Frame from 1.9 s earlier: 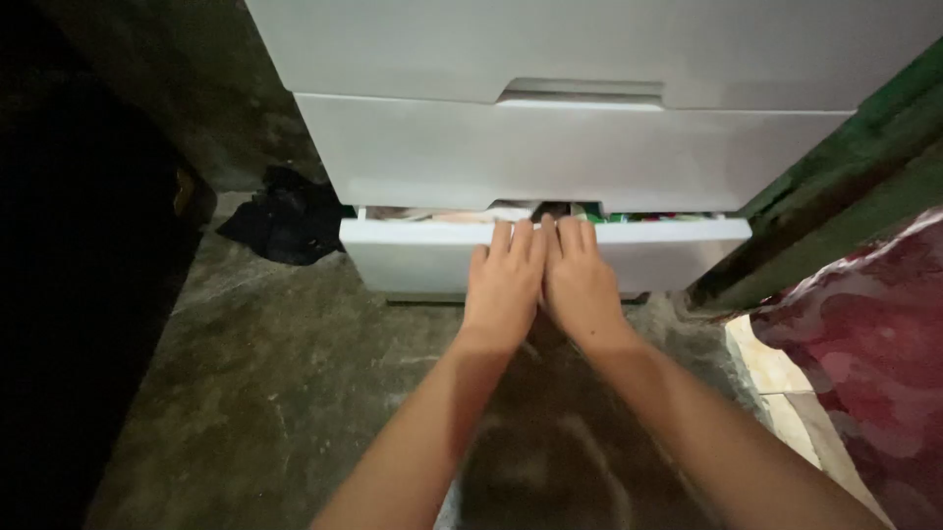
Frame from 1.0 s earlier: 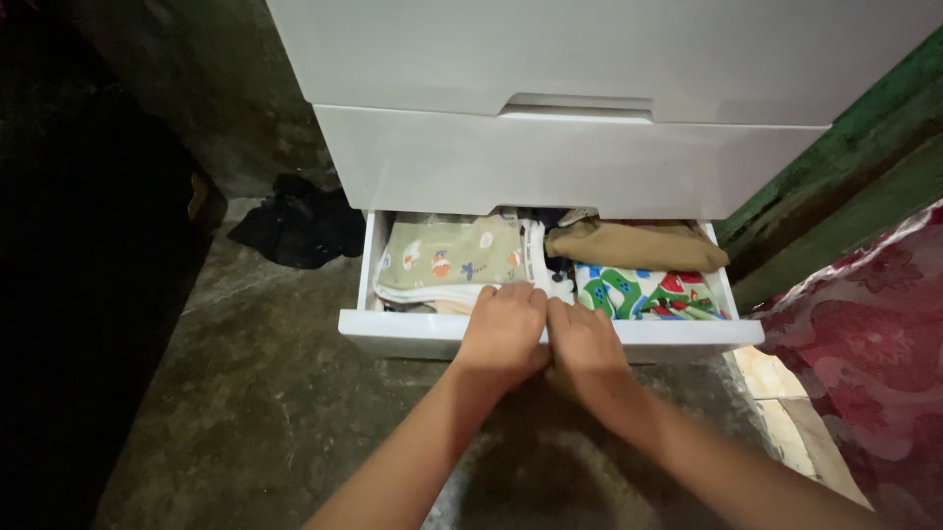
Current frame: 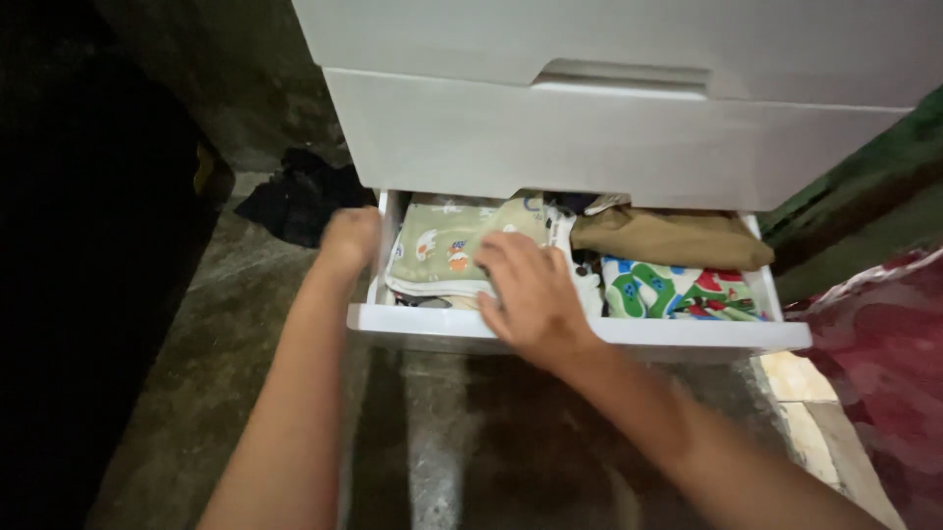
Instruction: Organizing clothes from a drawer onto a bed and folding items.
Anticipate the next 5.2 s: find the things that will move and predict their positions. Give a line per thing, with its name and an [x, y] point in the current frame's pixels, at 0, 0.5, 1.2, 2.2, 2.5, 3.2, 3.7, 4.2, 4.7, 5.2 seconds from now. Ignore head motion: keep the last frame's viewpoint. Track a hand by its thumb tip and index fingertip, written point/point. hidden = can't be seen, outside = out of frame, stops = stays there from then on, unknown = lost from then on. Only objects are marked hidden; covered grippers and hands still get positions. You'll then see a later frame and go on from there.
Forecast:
white plastic drawer bin: [572, 271] [571, 247] [576, 234] [603, 238] [605, 245] [586, 257] [599, 265] [606, 274] [562, 279] [553, 292]
white drawer front panel: [579, 336] [575, 310] [583, 298] [605, 305] [607, 314] [590, 338] [601, 340] [624, 358] [583, 361] [577, 380]
left hand: [360, 210]/[361, 220] [387, 225]/[398, 182] [411, 227]/[400, 145] [445, 238]/[412, 158] [434, 252]/[409, 168] [413, 221]/[401, 151] [429, 219]/[414, 162] [430, 279]/[409, 218] [392, 291]/[377, 217] [388, 290]/[380, 218]
right hand: [482, 299]/[480, 255] [428, 255]/[434, 193] [434, 240]/[435, 172] [442, 238]/[438, 173] [452, 203]/[454, 186] [513, 198]/[457, 145] [511, 195]/[460, 145] [517, 213]/[470, 155] [752, 225]/[768, 227] [721, 264]/[735, 241]

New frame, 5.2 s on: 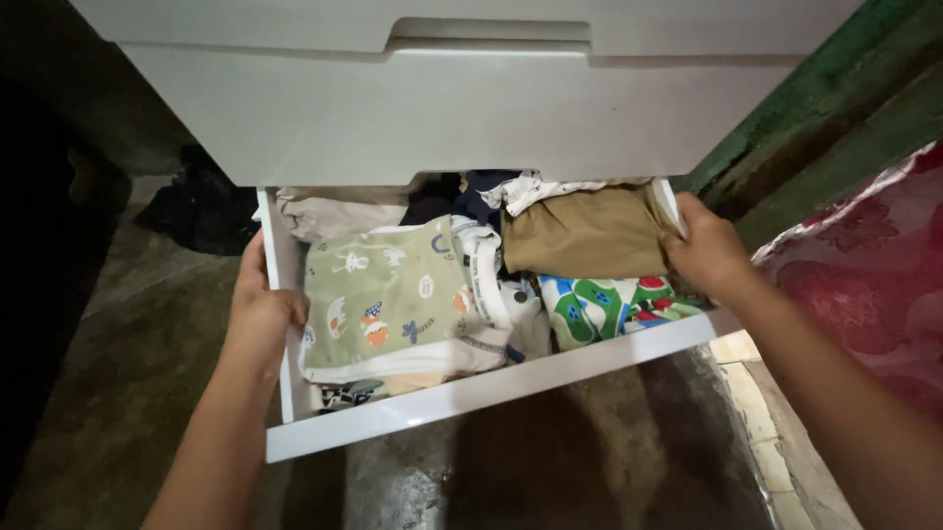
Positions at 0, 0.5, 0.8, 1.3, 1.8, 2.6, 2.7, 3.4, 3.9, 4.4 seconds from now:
white plastic drawer bin: [486, 286] [487, 306] [479, 343] [473, 396] [491, 348] stops
white drawer front panel: [513, 383] [504, 428] [490, 467] [490, 506] [511, 442] [499, 441] stops
folded yellow, white and brown clothes stack: [586, 230] [586, 230] [586, 230] [586, 230] [586, 230] [586, 230] [586, 230] [562, 269] [549, 311] [549, 311]
left hand: [298, 306]/[279, 224] [299, 311]/[285, 230] [297, 364]/[274, 277] [304, 412]/[296, 347] [332, 315]/[323, 291] [481, 353]/[467, 311] [478, 346]/[465, 311] [470, 349]/[462, 313] [473, 350]/[461, 303] [468, 351]/[455, 300]
right hand: [661, 235]/[674, 209] [673, 306]/[681, 281] [661, 356]/[666, 339] [639, 386]/[631, 367] [634, 308]/[636, 295] [504, 337]/[515, 277] [503, 383]/[502, 297] [575, 258]/[575, 255] [529, 356]/[507, 319] [504, 387]/[498, 299]

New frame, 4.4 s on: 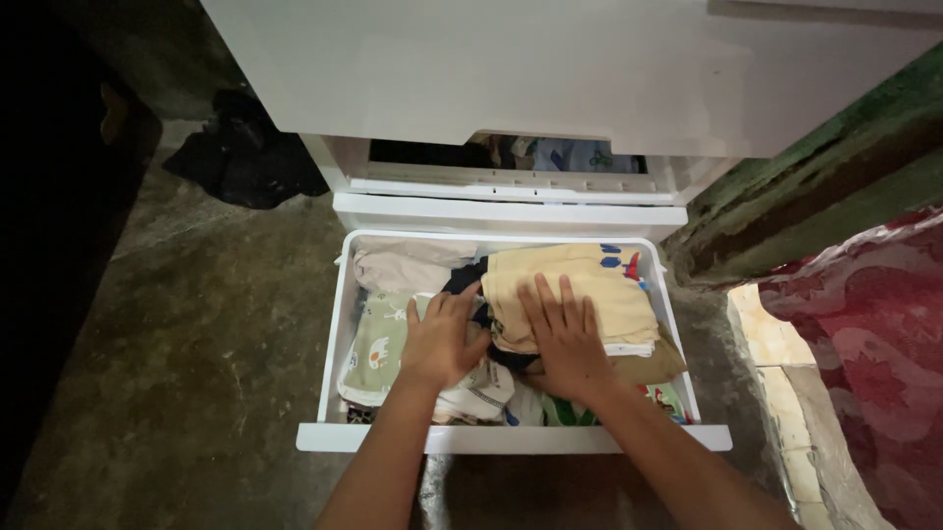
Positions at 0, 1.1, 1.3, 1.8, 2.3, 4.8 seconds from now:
folded clothes stack with green animal-print top: [420, 353] [402, 330] [384, 331] [382, 332] [404, 335] [433, 258]
folded yellow, white and brown clothes stack: [575, 302] [588, 262] [587, 262] [587, 265] [588, 292] [588, 292]
left hand: [485, 339]/[474, 282] [399, 318]/[419, 256] [371, 321]/[376, 280] [354, 322]/[382, 272] [394, 333]/[420, 280] [500, 118]/[496, 121]
right hand: [522, 379]/[522, 284] [604, 262]/[616, 252] [602, 263]/[615, 251] [601, 265]/[606, 261] [553, 334]/[547, 277] unknown

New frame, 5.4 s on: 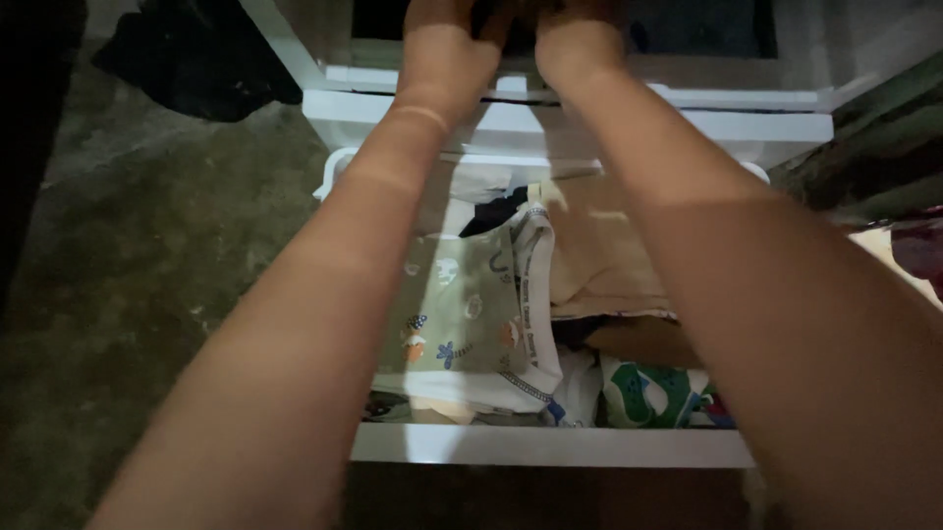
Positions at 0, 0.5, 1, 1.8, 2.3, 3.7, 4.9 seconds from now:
white plastic drawer bin: [548, 302] [548, 302] [548, 302] [502, 465] outside hidden hidden
white drawer front panel: [560, 446] [560, 446] [560, 446] [492, 494] outside hidden hidden
cream superhero-print garment: hidden [635, 86] [438, 409] hidden hidden hidden hidden
left hand: [503, 20]/[487, 6] [456, 47]/outside [348, 334]/[375, 266] [288, 399]/[278, 379] [23, 467]/[11, 443] unknown
right hand: [550, 28]/[551, 32] outside [565, 326]/[556, 304] [654, 385]/[667, 382] [624, 372]/[615, 355] unknown

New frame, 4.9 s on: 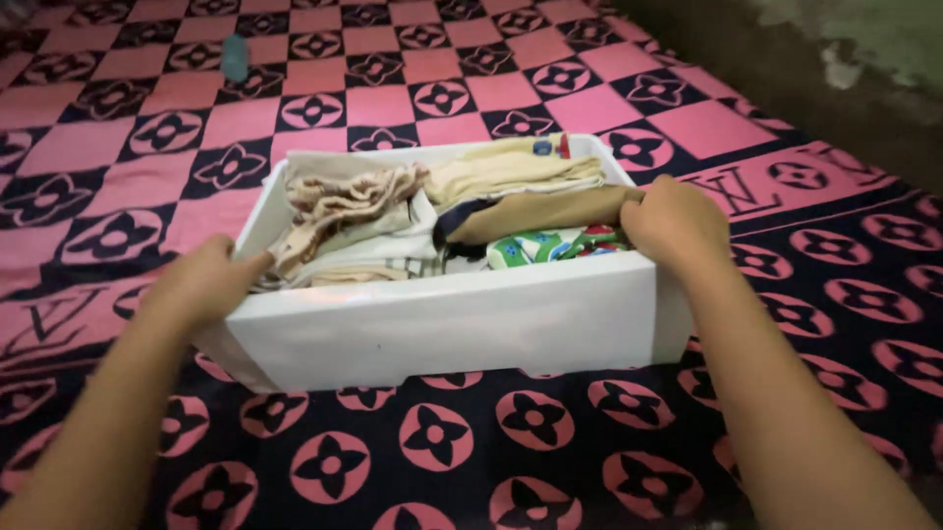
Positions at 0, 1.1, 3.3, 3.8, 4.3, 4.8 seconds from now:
white plastic drawer bin: [442, 243] [422, 207] [237, 288] [297, 180] [375, 281] [374, 233]
white drawer front panel: [449, 327] [451, 290] outside [255, 92] hidden hidden
left hand: [266, 261]/[229, 262] [212, 238]/[196, 246] outside outside outside [86, 193]/[94, 217]
right hand: [636, 210]/[656, 212] [604, 195]/[614, 192] unknown

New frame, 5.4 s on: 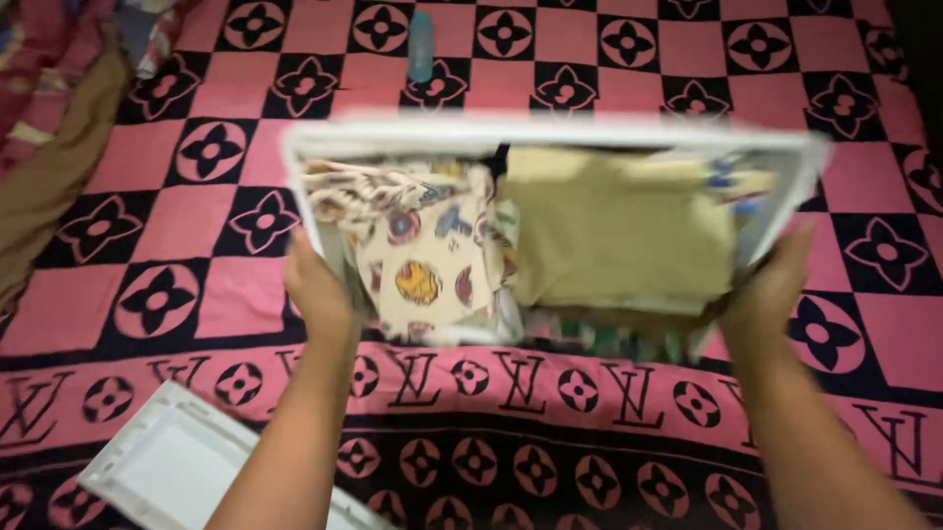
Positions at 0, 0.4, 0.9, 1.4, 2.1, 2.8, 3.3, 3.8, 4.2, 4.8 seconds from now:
white plastic drawer bin: [545, 236] [520, 130] [508, 105] [420, 262] [288, 277] [310, 260] [367, 301] [353, 298] [354, 299] [242, 256]
white drawer front panel: [206, 474] [206, 474] [206, 474] [206, 474] [206, 474] [401, 378] [371, 263] [385, 233] [364, 219] [263, 135]
pile of assorted small clothes: [545, 321] [498, 275] [598, 273] stops
left hand: [294, 239]/[325, 242] [238, 179]/[274, 172] [227, 198]/[263, 192] [235, 327]/[216, 292] [225, 420]/[181, 405] [272, 395]/[235, 380] [368, 423]/[327, 420] [330, 409]/[268, 414] [274, 324]/[248, 313] [162, 312]/[152, 323]
right hand: [807, 233]/[748, 221] [777, 170]/[757, 136] [754, 153]/[736, 133] [612, 237]/[583, 195] [446, 469]/[445, 430] [519, 386]/[529, 390] [489, 346]/[500, 332] [488, 337]/[500, 327] [486, 336]/[502, 314] [461, 241]/[445, 200]

